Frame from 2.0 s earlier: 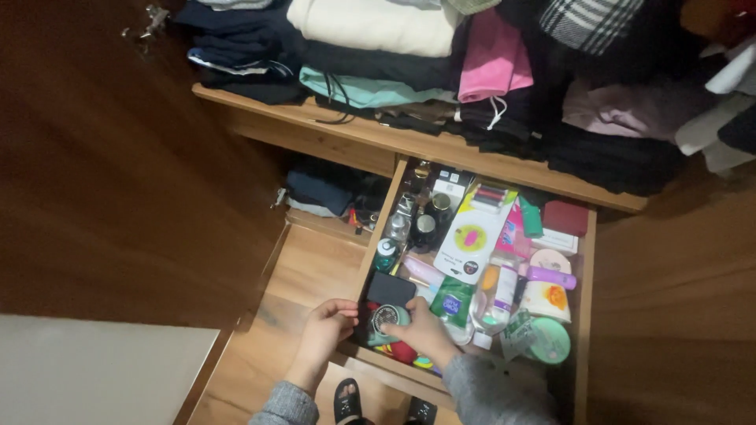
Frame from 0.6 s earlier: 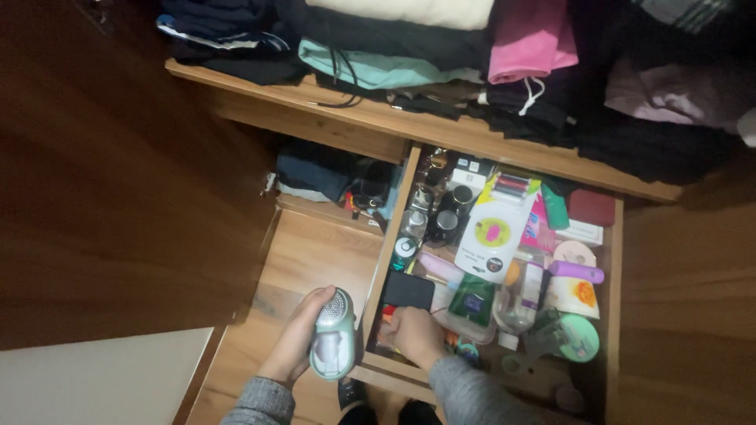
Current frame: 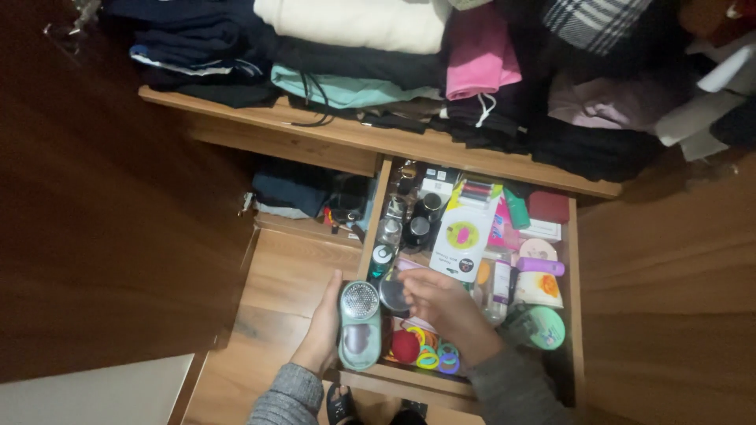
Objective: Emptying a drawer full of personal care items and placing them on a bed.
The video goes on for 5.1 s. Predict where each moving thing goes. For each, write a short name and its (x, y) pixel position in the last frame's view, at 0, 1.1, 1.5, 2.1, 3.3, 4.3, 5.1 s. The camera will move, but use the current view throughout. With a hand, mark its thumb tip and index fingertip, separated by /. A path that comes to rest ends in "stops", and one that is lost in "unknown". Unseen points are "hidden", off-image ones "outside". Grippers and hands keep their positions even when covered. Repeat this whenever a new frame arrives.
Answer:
mint green lint remover: (359, 325) (349, 313) (345, 316) (347, 327) (398, 328) (397, 308) (493, 375)
flat black case: (396, 297) (396, 297) (396, 297) (379, 294) (420, 312) (418, 291) (541, 359)
red yarn ball: (405, 346) (398, 342) (410, 305) (387, 300) hidden (494, 281) (734, 410)
green face wash tube: (450, 297) (450, 297) (450, 297) (450, 297) (456, 288) (465, 278) (670, 378)
left hand: (339, 270)/(374, 292) (348, 278)/(352, 280) (345, 281)/(351, 284) (347, 292)/(353, 292) (406, 307)/(408, 295) (396, 284)/(400, 280) (510, 356)/(502, 327)
right hand: (407, 283)/(396, 279) (386, 359)/(404, 338) (394, 323)/(412, 280) (394, 314)/(388, 275) (464, 329)/(438, 291) (481, 274)/(480, 266) outside

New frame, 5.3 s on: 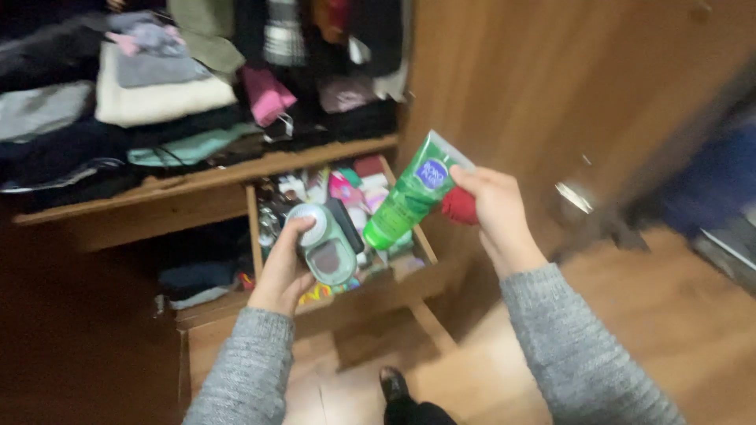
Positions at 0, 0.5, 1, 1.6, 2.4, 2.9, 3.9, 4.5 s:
mint green lint remover: (323, 244) (472, 354) outside outside outside outside hidden hidden
flat black case: (346, 224) (510, 347) outside outside outside outside hidden hidden
red yarn ball: (461, 205) outside outside outside outside outside hidden hidden
green face wash tube: (415, 192) (638, 385) outside outside outside outside hidden hidden
left hand: (312, 216)/(324, 218) (482, 321)/(476, 315) outside outside outside outside (583, 344)/(581, 333) (330, 277)/(337, 276)
right hand: (448, 171)/(450, 175) (708, 386)/(696, 392) outside outside outside outside (666, 342)/(666, 333) (411, 255)/(408, 249)

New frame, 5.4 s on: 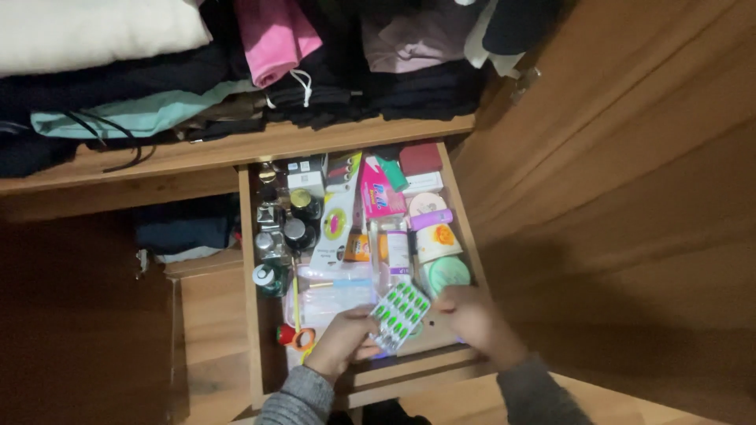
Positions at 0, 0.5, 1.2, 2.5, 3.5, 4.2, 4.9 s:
blister pack of green capsules: (398, 315) (339, 304) (329, 299) (326, 293) (344, 291) (340, 260) hidden
beige wallet: (431, 334) (431, 334) (431, 334) (403, 335) (405, 325) (321, 301) (303, 325)
clear bottle with white cap: (395, 254) (395, 254) (395, 254) (395, 254) (395, 254) (382, 253) (377, 242)
left hand: (382, 331)/(390, 311) (329, 329)/(326, 320) (321, 322)/(324, 312) (329, 322)/(331, 301) (345, 319)/(341, 289) (328, 287)/(324, 271) (306, 310)/(297, 294)
right hand: (443, 308)/(435, 314) (409, 329)/(414, 327) (414, 315)/(402, 299) (425, 349)/(405, 307) (432, 322)/(432, 325) (359, 275)/(405, 241) (386, 249)/(387, 231)

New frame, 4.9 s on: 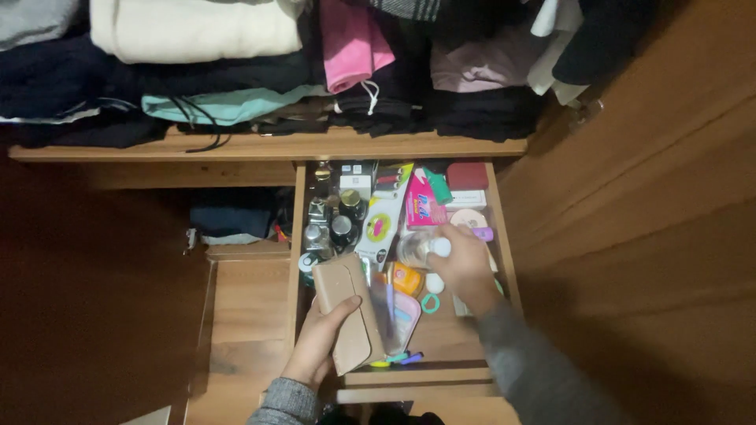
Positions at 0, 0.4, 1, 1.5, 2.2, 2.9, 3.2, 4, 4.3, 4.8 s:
beige wallet: (348, 313) (360, 370) outside outside outside outside outside hidden hidden hidden
clear bottle with white cap: (419, 249) (456, 294) outside outside outside outside outside hidden hidden hidden
left hand: (356, 298)/(346, 284) (372, 342)/(361, 309) outside outside outside outside outside outside outside outside
right hand: (432, 255)/(434, 238) (473, 290)/(469, 261) outside outside outside outside outside unknown

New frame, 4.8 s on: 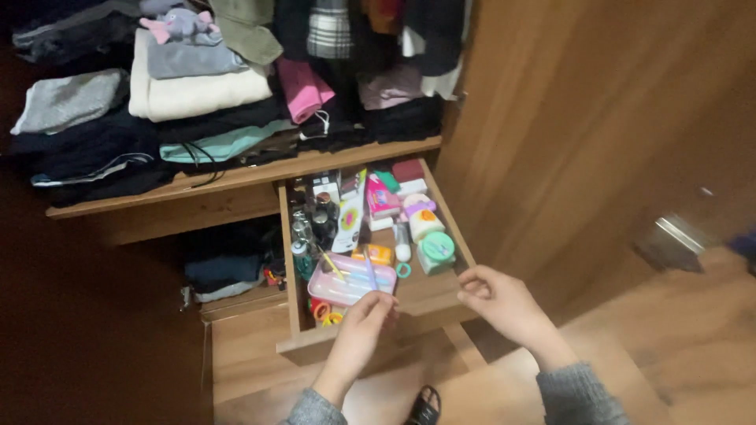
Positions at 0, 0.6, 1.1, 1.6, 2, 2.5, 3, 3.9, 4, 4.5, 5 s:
mint green jar: (436, 251) (435, 241) (427, 253) (403, 250) (380, 241) (357, 217) (334, 195) (345, 231) (340, 233) (323, 238) (315, 243)
white cream tub with orange rose: (425, 223) (425, 223) (425, 223) (416, 222) (410, 232) (408, 215) (385, 227) (364, 272) (359, 274) (341, 279) (336, 284)
left hand: (389, 299)/(398, 308) (427, 262)/(425, 262) (423, 267)/(410, 235) (403, 257)/(395, 234) (381, 234)/(373, 224) (336, 206)/(362, 203) (318, 191)/(351, 181) (328, 229)/(366, 234) (324, 228)/(358, 231) (306, 232)/(342, 235) (298, 237)/(336, 237)
right hand: (460, 297)/(459, 288) (432, 247)/(444, 226) (424, 253)/(440, 239) (421, 219)/(421, 208) (404, 221)/(415, 207) (402, 192)/(404, 199) (385, 195)/(374, 201) (423, 224)/(421, 225) (414, 229)/(415, 230) (401, 240)/(405, 239) (383, 242)/(387, 236)

